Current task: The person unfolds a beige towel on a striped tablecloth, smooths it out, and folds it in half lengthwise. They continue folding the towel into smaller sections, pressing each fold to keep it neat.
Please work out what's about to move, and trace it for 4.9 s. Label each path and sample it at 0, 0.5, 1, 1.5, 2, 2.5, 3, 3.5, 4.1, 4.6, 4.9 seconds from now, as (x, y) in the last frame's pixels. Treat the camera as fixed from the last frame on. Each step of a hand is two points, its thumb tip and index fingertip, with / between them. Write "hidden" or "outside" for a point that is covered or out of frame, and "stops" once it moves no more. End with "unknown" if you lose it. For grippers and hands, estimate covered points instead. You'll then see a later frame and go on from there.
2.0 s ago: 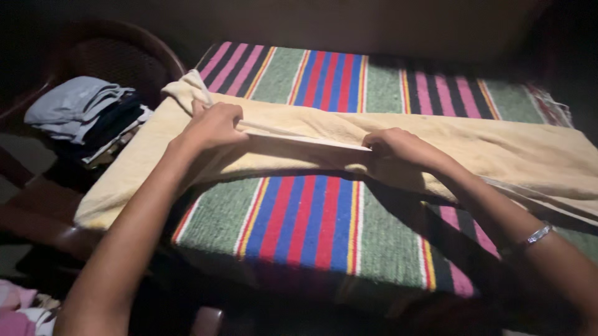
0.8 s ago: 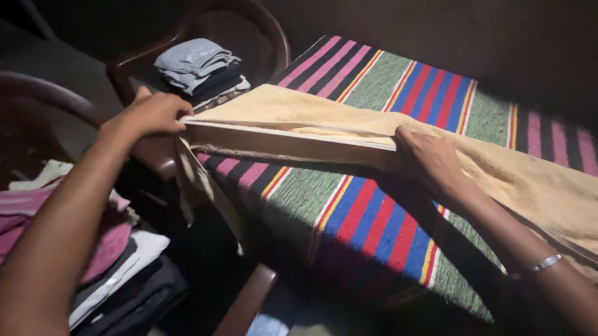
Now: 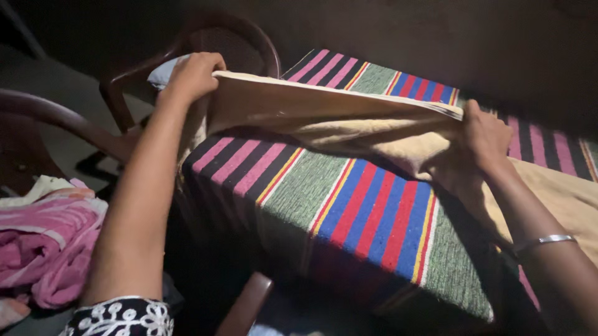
beige towel: (425, 142) (411, 142) (428, 148) (424, 146) (424, 144) (424, 147) (423, 136) (400, 134) (345, 137) (353, 139) (353, 146)
left hand: (212, 77)/(221, 69) (259, 48)/(267, 29) (329, 160)/(325, 156) (328, 173)/(320, 158) (311, 98)/(306, 89) (307, 96)/(315, 101) (220, 37)/(221, 27) outside outside outside outside
right hand: (466, 122)/(472, 115) (431, 136)/(426, 109) (367, 144)/(353, 128) (338, 200)/(330, 166) (331, 132)/(337, 114) (325, 112)/(319, 88) (333, 122)/(331, 115) (327, 91)/(329, 77) (321, 104)/(336, 71) (400, 118)/(388, 123) (389, 146)/(385, 133)

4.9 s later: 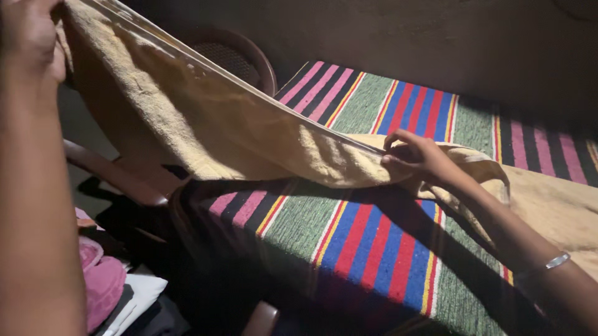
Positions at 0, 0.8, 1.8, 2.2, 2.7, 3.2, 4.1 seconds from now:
beige towel: (355, 161) (384, 91) (424, 163) (446, 168) (444, 170) (457, 153) (410, 163)
left hand: outside outside (169, 120)/(157, 120) (432, 185)/(433, 155) (542, 200)/(551, 192) (553, 170)/(557, 168) (506, 130)/(488, 134)
right hand: (391, 158)/(385, 144) (545, 57)/(539, 50) (403, 227)/(417, 222) (506, 213)/(516, 195) (591, 258)/outside outside outside

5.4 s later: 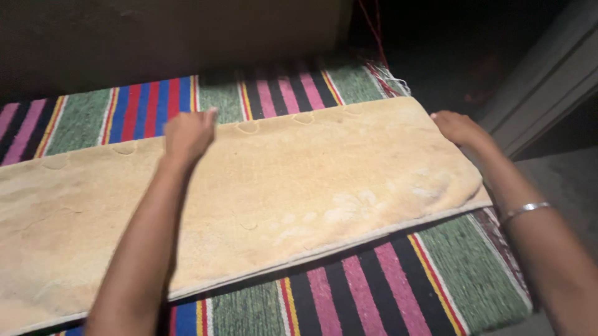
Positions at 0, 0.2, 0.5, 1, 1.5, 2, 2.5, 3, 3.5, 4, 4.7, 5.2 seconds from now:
beige towel: (215, 201) (203, 202) (214, 199) (184, 189) (209, 183) (200, 186) (193, 192) (192, 196) (221, 181) (196, 189) (190, 186) (191, 191)
left hand: (212, 109)/(203, 127) (145, 111)/(137, 132) (221, 152)/(211, 131) (29, 206)/outside (201, 180)/(191, 156) (103, 184)/(67, 170) (122, 170)/(107, 151) (110, 173)/(82, 154) (204, 184)/(193, 155) (195, 181)/(168, 159) (440, 209)/(431, 185) (433, 187)/(436, 178)
right hand: (435, 114)/(435, 122) (451, 129)/(444, 141) (379, 161)/(389, 150) (384, 143)/(399, 121) (241, 175)/(244, 147) (288, 151)/(298, 125) (243, 169)/(241, 144) (237, 172)/(236, 146) (272, 161)/(277, 134) (404, 157)/(408, 148) (464, 194)/(462, 173) (448, 184)/(450, 170)

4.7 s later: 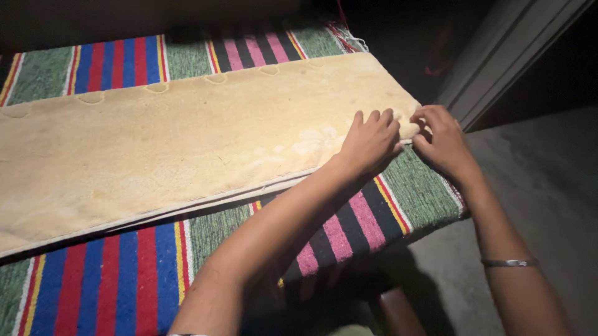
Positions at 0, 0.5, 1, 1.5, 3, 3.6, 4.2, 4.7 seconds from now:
left hand: (398, 149)/(391, 129) (391, 128)/(393, 119) (394, 132)/(393, 119) (396, 129)/(397, 118) (395, 140)/(394, 135) (342, 125)/(320, 99) (91, 130)/(56, 120) (90, 130)/(54, 120)
right hand: (418, 135)/(416, 117) (404, 126)/(405, 112) (415, 120)/(425, 124) (405, 133)/(414, 108) (454, 131)/(456, 126) (359, 115)/(358, 100) (300, 113)/(309, 90) (361, 89)/(376, 75)

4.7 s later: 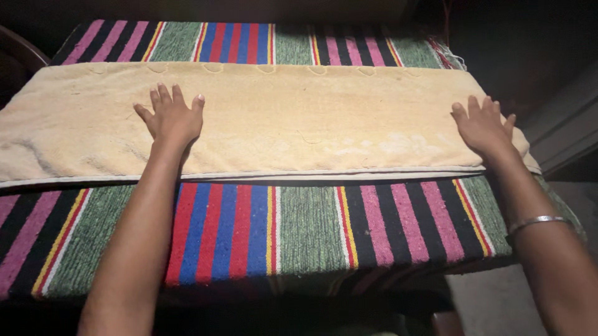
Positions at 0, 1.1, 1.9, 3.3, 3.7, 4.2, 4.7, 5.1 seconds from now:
beige towel: (266, 117) (263, 122) (276, 127) (266, 125) (269, 127) (270, 124) (260, 125) (262, 125)
left hand: (199, 98)/(172, 85) (119, 113)/(88, 101) (76, 127)/(43, 114) (64, 179)/(65, 154) (71, 189)/(56, 164) (72, 190)/(61, 183) (98, 196)/(75, 173) (91, 193)/(71, 179)
right hand: (452, 105)/(469, 94) (328, 114)/(327, 91) (221, 116)/(224, 94) (203, 132)/(195, 115) (205, 130)/(197, 113) (207, 127)/(199, 112) (153, 175)/(142, 160) (136, 185)/(125, 170)

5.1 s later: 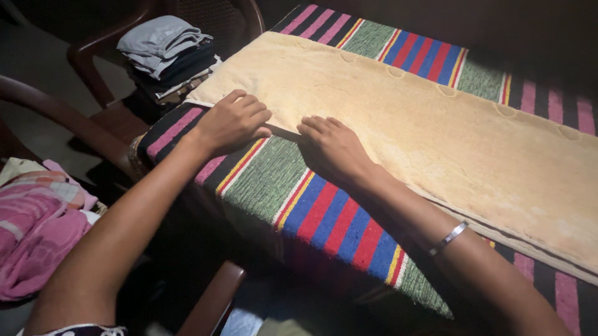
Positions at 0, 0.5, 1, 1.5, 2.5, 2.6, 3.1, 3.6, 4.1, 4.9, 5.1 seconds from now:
beige towel: (430, 138) (431, 142) (432, 138) (414, 136) (407, 152) (407, 152) (406, 155) (401, 151) (397, 152) (393, 140) (399, 143)
left hand: (269, 135)/(262, 118) (260, 120)/(260, 113) (249, 119)/(250, 115) (330, 78)/(328, 56) (327, 93)/(319, 71) (326, 95)/(318, 72) (393, 124)/(387, 97) (314, 92)/(295, 73) (318, 92)/(303, 70) (280, 98)/(268, 76) (222, 94)/(201, 81)
right hand: (302, 143)/(300, 127) (305, 146)/(304, 131) (307, 146)/(309, 140) (375, 93)/(385, 73) (402, 110)/(411, 92) (403, 110)/(411, 92) (403, 111)/(412, 94) (400, 112)/(410, 96) (402, 114)/(411, 99) (405, 116)/(413, 99) (399, 114)/(407, 98)

